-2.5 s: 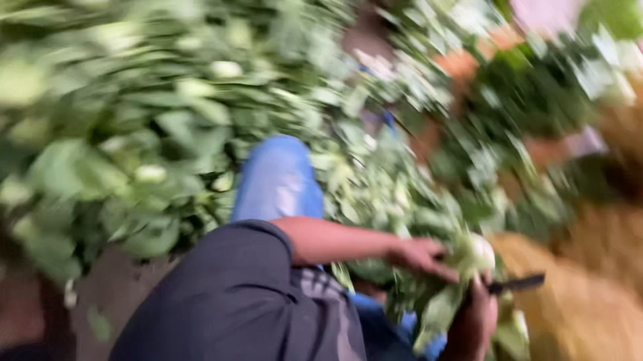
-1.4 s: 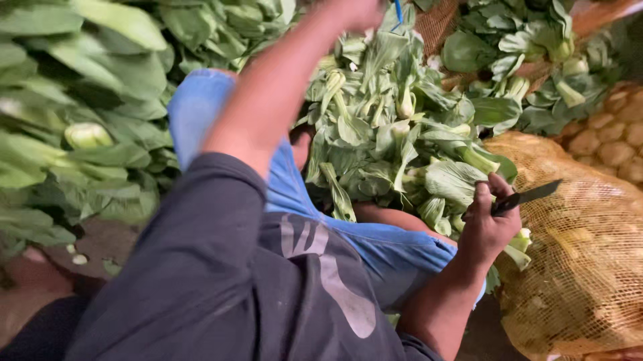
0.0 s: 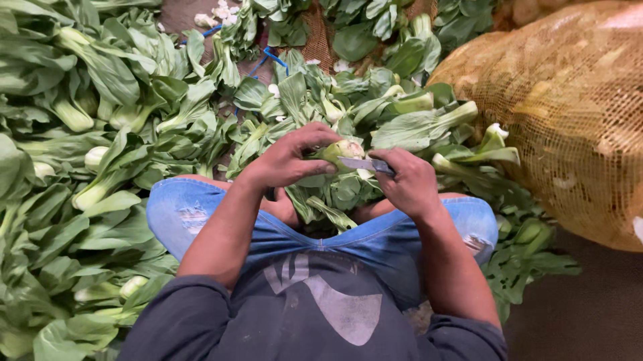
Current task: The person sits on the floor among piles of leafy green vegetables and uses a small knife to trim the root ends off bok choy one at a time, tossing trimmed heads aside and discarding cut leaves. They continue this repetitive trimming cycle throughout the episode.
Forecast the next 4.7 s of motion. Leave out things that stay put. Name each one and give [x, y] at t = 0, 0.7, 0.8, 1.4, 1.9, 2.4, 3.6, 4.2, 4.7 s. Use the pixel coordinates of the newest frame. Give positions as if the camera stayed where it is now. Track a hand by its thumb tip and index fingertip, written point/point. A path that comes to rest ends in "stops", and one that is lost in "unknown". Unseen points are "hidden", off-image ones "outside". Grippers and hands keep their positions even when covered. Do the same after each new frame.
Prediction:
small dark-handled knife: [370, 165] [391, 156] [386, 167] [407, 148] [486, 138] [434, 154] [442, 113] [376, 183] [392, 116]
slender bok choy head: [340, 155] [338, 156] [342, 159] [358, 133] [416, 157] [386, 171] [382, 133] [331, 121] [296, 114]
left hand: [330, 171]/[343, 144] [324, 169]/[335, 142] [327, 169]/[341, 146] [358, 135]/[360, 117] [384, 91]/[385, 62] [398, 129]/[400, 127] [369, 138]/[384, 126] [311, 95]/[326, 86] [265, 98]/[257, 89]
right hand: [377, 171]/[372, 153] [383, 165]/[379, 148] [370, 177]/[369, 144] [390, 151]/[415, 120] [437, 161]/[426, 119] [406, 178]/[389, 144] [406, 127]/[402, 108] [379, 180]/[368, 169] unknown

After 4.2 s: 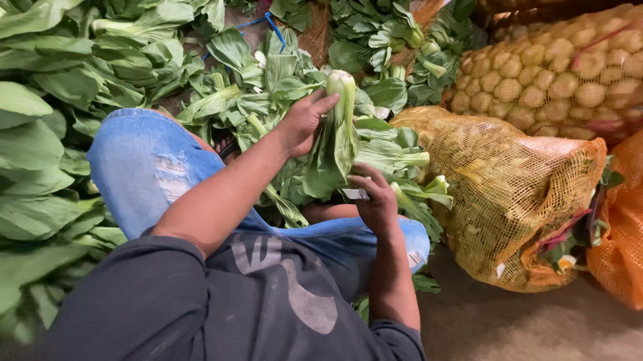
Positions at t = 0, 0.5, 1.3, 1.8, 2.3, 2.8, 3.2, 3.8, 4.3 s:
small dark-handled knife: [356, 194] [375, 141] [398, 81] [308, 92] [332, 104] [385, 141] [360, 107] [285, 78] [304, 69]
slender bok choy head: [337, 125] [293, 100] hidden hidden hidden hidden hidden hidden hidden
left hand: [333, 96]/[343, 93] [273, 71]/[261, 56] [306, 38]/[303, 11] [321, 5]/outside outside [249, 72]/[239, 48] [255, 140]/[270, 124] [265, 148]/[280, 137] [280, 141]/[277, 130]

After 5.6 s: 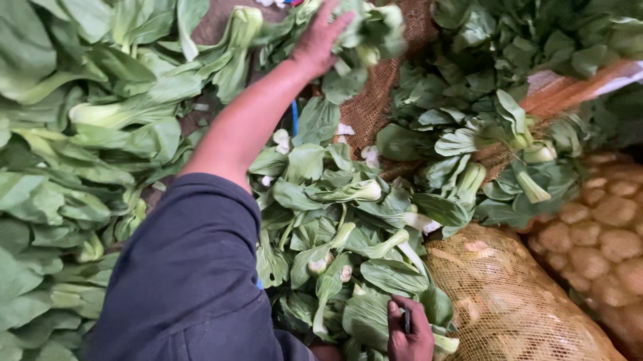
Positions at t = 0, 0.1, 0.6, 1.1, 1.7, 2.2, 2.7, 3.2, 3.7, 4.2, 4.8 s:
small dark-handled knife: [407, 319] [409, 320] [397, 328] [390, 311] [396, 315] [389, 306] [388, 359] outside outside outside outside
pale-stemmed bok choy head: [367, 35] [366, 59] [313, 230] [301, 237] [301, 237] [301, 237] hidden hidden hidden hidden hidden
green bok choy head: hidden hidden [341, 59] [358, 54] [308, 218] stops
plump bok choy head: [237, 48] [237, 48] [237, 48] [237, 48] [237, 48] [249, 29] [308, 254] outside outside outside outside
left hand: [332, 50]/[360, 7] [348, 68]/[370, 28] [292, 189]/[309, 163] [357, 57]/[355, 34] [304, 139]/[309, 120] [267, 54]/[238, 0] [342, 240]/[329, 174] outside outside outside outside
right hand: [391, 304]/[395, 298] [391, 304]/[396, 298] [382, 316]/[390, 305] [376, 303]/[385, 292] [380, 303]/[388, 293] [377, 299]/[385, 288] [378, 346]/[389, 336] outside outside outside outside

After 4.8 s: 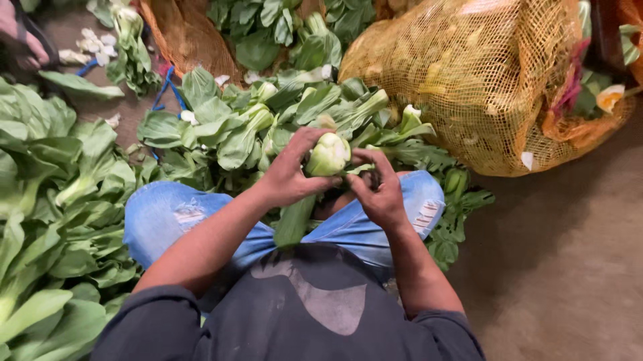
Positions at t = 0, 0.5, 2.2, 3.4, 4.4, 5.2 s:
small dark-handled knife: [368, 178] [361, 172] [362, 102] [336, 140] [316, 169] [322, 171]
plump bok choy head: [325, 158] [308, 167] hidden hidden hidden hidden
large broad-leaved bok choy head: hidden hidden hidden [275, 120] [292, 160] [295, 154]
left hand: [335, 184]/[333, 132] [323, 183]/[319, 131] [161, 91]/[147, 74] [293, 143]/[264, 98] [302, 171]/[285, 139] [305, 158]/[293, 135]
right hand: [353, 179]/[356, 155] [357, 170]/[352, 141] [343, 114]/[345, 104] [335, 144]/[332, 130] [320, 171]/[315, 160] [299, 184]/[307, 140]

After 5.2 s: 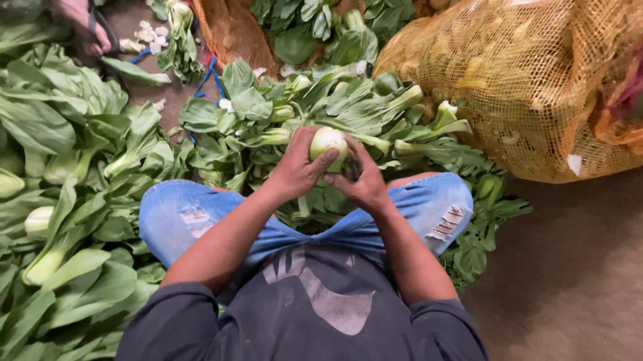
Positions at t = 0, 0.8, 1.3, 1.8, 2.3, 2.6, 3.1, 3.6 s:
small dark-handled knife: [353, 168] [416, 99] [359, 78] [358, 107] [369, 126] [368, 146] [344, 144] [341, 165]
large broad-leaved bok choy head: [328, 149] [375, 127] outside hidden hidden hidden hidden hidden
loose bok choy leaf: hidden hidden hidden [39, 151] [345, 113] stops
small bok choy head: hidden hidden hidden hidden hidden hidden [303, 123] [319, 155]
left hand: [337, 153]/[327, 130] [355, 112]/[359, 98] outside outside [226, 90]/[224, 64] [282, 131]/[282, 125] [307, 138]/[296, 110] [320, 171]/[317, 140]
right hand: [329, 180]/[340, 137] [385, 132]/[378, 118] [339, 99]/[337, 89] [342, 123]/[345, 112] [353, 136]/[354, 125] [354, 147]/[357, 137] [346, 152]/[345, 136] [345, 170]/[341, 155]

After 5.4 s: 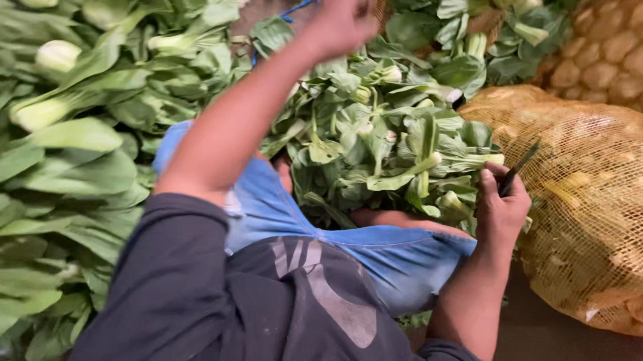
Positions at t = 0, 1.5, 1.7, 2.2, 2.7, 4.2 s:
small dark-handled knife: [516, 169] [407, 206] [398, 206] [413, 203] [409, 213] [479, 122]
round-based bok choy head: hidden [389, 177] [388, 184] [387, 198] [398, 191] hidden
right hand: [481, 172]/[483, 167] [414, 210]/[418, 195] [407, 212]/[411, 196] [428, 209]/[426, 197] [383, 211]/[407, 178] [428, 119]/[435, 112]

